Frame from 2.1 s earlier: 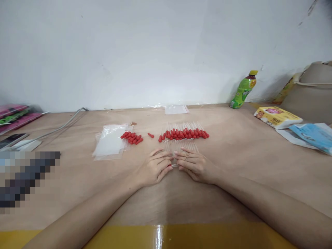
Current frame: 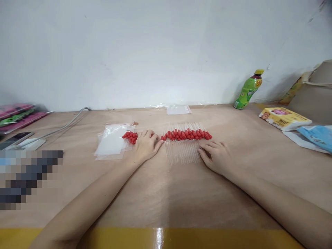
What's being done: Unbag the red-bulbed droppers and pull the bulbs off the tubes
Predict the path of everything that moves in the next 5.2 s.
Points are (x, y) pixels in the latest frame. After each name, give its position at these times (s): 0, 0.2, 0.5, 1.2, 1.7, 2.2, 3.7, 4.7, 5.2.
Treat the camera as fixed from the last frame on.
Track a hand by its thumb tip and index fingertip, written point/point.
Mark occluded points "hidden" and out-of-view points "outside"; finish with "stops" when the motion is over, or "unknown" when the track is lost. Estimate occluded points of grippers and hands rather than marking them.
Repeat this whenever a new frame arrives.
red rubber bulb: (162, 138) (161, 139) (160, 139) (166, 159) (169, 162) (172, 165) hidden hidden hidden
clear dropper tube: (165, 130) (165, 130) (165, 130) (180, 156) (178, 162) (177, 165) (202, 142) hidden hidden
red rubber bulb: (165, 138) (165, 138) (165, 138) (165, 138) (165, 138) (165, 138) (165, 138) (162, 136) (164, 150)
clear dropper tube: hidden hidden hidden (167, 128) (167, 128) (167, 128) (167, 128) (167, 129) (177, 143)
left hand: (162, 141)/(157, 140) (163, 141)/(158, 141) (163, 139)/(159, 140) (161, 161)/(162, 158) (171, 167)/(174, 156) (173, 167)/(176, 164) (151, 134)/(154, 134) (164, 137)/(161, 138) (160, 153)/(160, 151)
right hand: (202, 150)/(200, 148) (200, 150)/(199, 148) (199, 151)/(198, 150) (193, 157)/(189, 145) (183, 164)/(179, 160) (182, 167)/(176, 165) (210, 146)/(205, 143) (204, 148)/(200, 143) (201, 150)/(199, 137)

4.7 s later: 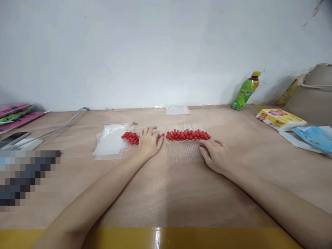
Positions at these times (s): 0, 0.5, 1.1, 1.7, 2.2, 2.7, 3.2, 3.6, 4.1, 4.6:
red rubber bulb: (162, 136) (163, 150) (169, 160) (172, 163) (172, 165) (170, 166) (153, 144) (145, 135) (145, 137) (145, 139)
clear dropper tube: (167, 129) (176, 143) (180, 161) (178, 164) (178, 165) (177, 167) (185, 155) (185, 151) (187, 149) (182, 151)
left hand: (163, 137)/(160, 138) (159, 153)/(160, 151) (167, 163)/(170, 158) (173, 165)/(175, 163) (172, 166)/(174, 166) (171, 167)/(173, 167) (151, 147)/(155, 142) (146, 135)/(147, 135) (156, 146)/(154, 145) (174, 166)/(170, 145)
right hand: (203, 148)/(199, 143) (200, 150)/(198, 137) (184, 163)/(178, 159) (181, 166)/(175, 161) (182, 167)/(176, 162) (187, 168)/(178, 164) (193, 159)/(185, 154) (194, 158)/(186, 150) (193, 154)/(189, 153) (183, 153)/(181, 151)

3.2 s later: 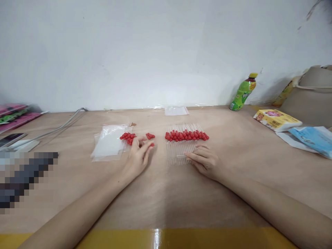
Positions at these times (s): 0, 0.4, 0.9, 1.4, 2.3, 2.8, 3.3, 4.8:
red rubber bulb: (152, 145) (144, 136) (144, 138) stops
red rubber bulb: hidden hidden hidden hidden (166, 137) (166, 137) (165, 136) (169, 162)
clear dropper tube: hidden hidden hidden hidden hidden hidden (168, 128) (176, 163)
left hand: (150, 148)/(154, 143) (145, 136)/(146, 135) (155, 147)/(153, 146) (173, 166)/(169, 145) (171, 166)/(169, 147) (166, 153)/(165, 143) (168, 137)/(164, 138) (172, 165)/(173, 162)
right hand: (192, 160)/(184, 155) (193, 158)/(184, 151) (191, 154)/(188, 154) (181, 154)/(180, 152) (177, 166)/(172, 152) (182, 157)/(179, 148) (192, 151)/(191, 153) (178, 165)/(174, 161)

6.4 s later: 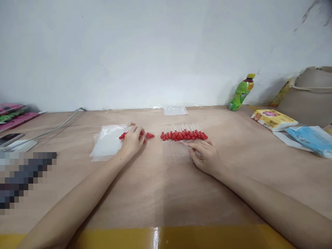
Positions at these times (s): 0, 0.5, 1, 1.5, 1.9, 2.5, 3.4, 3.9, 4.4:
red rubber bulb: hidden hidden hidden hidden hidden (168, 136) (164, 140) (165, 160) (166, 162)
clear dropper tube: hidden hidden hidden hidden hidden hidden (173, 129) (176, 160) (172, 162)
left hand: (143, 134)/(144, 134) (162, 154)/(164, 146) (173, 168)/(174, 149) (172, 168)/(174, 150) (171, 165)/(173, 149) (175, 137)/(171, 136) (162, 142)/(161, 143) (161, 162)/(162, 159) (168, 165)/(171, 161)
right hand: (192, 149)/(187, 146) (186, 149)/(185, 147) (178, 162)/(178, 147) (180, 162)/(177, 147) (200, 145)/(196, 140) (199, 144)/(198, 140) (198, 141)/(198, 137) (181, 162)/(177, 155) (176, 166)/(172, 159)

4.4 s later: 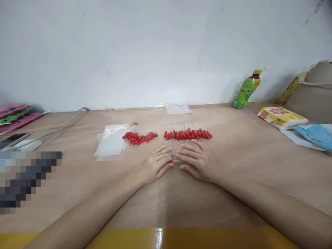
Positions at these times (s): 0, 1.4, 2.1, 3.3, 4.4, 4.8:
red rubber bulb: (170, 161) (170, 168) (142, 131) hidden hidden hidden
clear dropper tube: (177, 161) (178, 168) (190, 143) (184, 148) hidden hidden
left hand: (172, 165)/(175, 161) (169, 168)/(169, 169) (141, 133)/(143, 130) (180, 165)/(184, 148) (167, 135)/(164, 135) (166, 131)/(162, 134)
right hand: (181, 165)/(177, 158) (192, 169)/(182, 165) (198, 151)/(193, 146) (187, 151)/(185, 149) (192, 152)/(190, 153) (192, 152)/(191, 154)

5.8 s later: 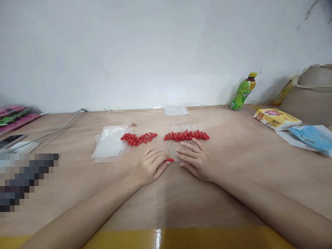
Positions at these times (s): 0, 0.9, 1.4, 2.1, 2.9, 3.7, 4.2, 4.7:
red rubber bulb: (170, 160) (172, 165) (170, 166) (143, 132) hidden hidden hidden hidden
clear dropper tube: (178, 160) (178, 165) (177, 166) (182, 151) (185, 149) hidden hidden hidden
left hand: (168, 163)/(170, 158) (173, 166)/(173, 164) (171, 168)/(173, 166) (145, 133)/(148, 130) (174, 164)/(173, 146) (172, 164)/(179, 150) (167, 140)/(165, 138) (162, 135)/(160, 136)
right hand: (182, 163)/(176, 156) (182, 167)/(175, 163) (185, 169)/(178, 165) (191, 158)/(184, 151) (190, 151)/(188, 153) (183, 170)/(180, 156) (180, 165)/(180, 153) (186, 156)/(184, 152)

